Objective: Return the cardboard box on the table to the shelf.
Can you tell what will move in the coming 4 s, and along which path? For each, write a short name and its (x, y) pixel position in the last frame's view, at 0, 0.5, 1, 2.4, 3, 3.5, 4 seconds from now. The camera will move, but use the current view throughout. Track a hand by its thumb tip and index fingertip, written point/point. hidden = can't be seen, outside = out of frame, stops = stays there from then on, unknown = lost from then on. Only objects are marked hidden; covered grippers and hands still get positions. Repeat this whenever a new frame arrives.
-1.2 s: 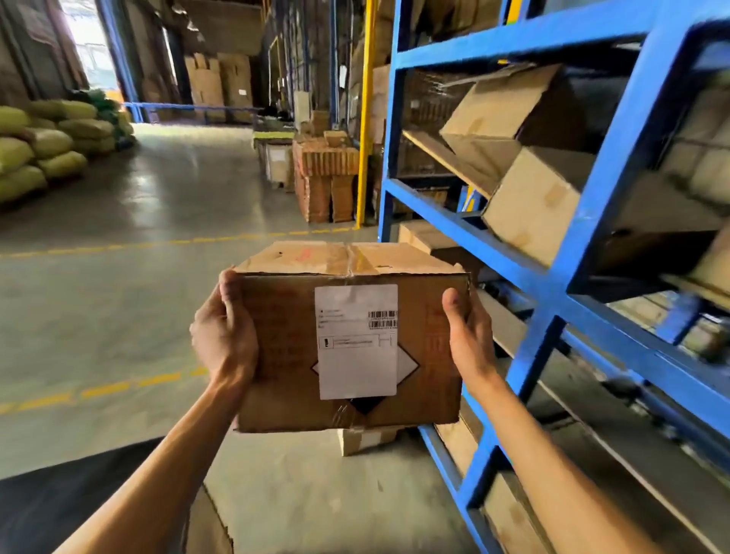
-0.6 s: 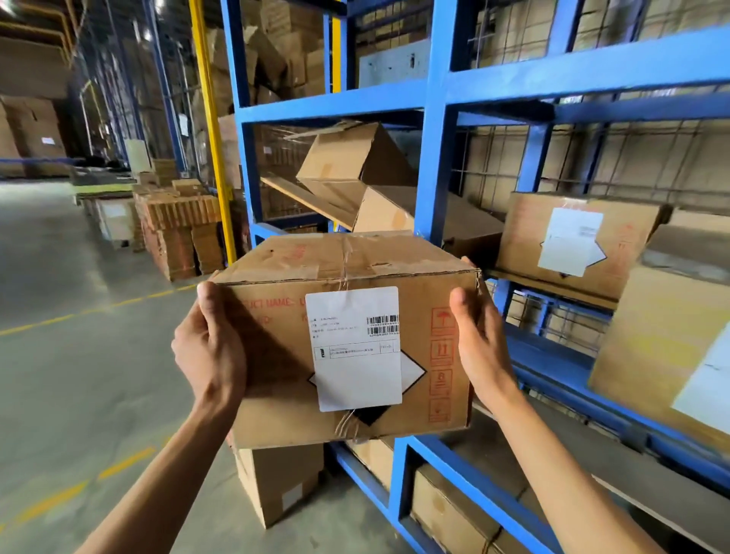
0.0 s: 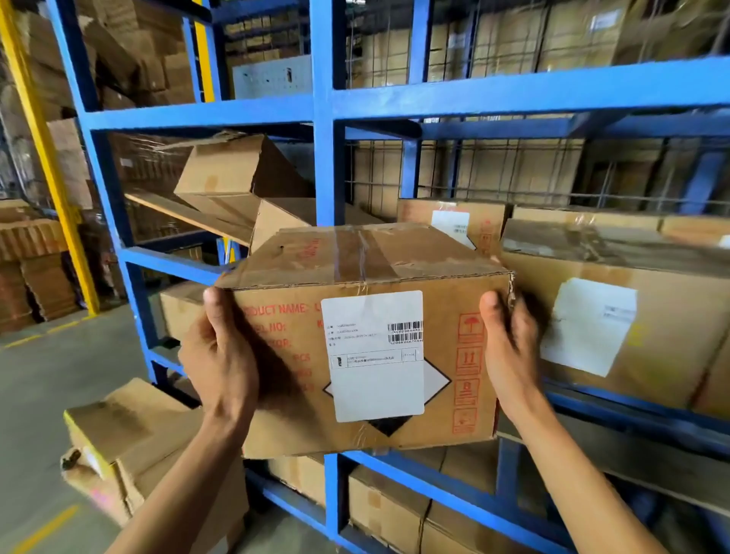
cardboard box with white label and red print: (367, 345) (391, 323) (398, 285) (402, 270) (407, 267) (405, 268) (401, 270)
left hand: (204, 293)/(246, 336) (267, 259)/(277, 306) (304, 234)/(318, 261) (386, 279)/(380, 249) (394, 279)/(385, 251) (386, 277)/(382, 248) (385, 271)/(384, 249)
right hand: (485, 293)/(473, 285) (498, 295)/(507, 274) (475, 266)/(509, 246) (451, 288)/(470, 261) (450, 287)/(470, 260) (452, 292)/(472, 264) (447, 292)/(470, 265)

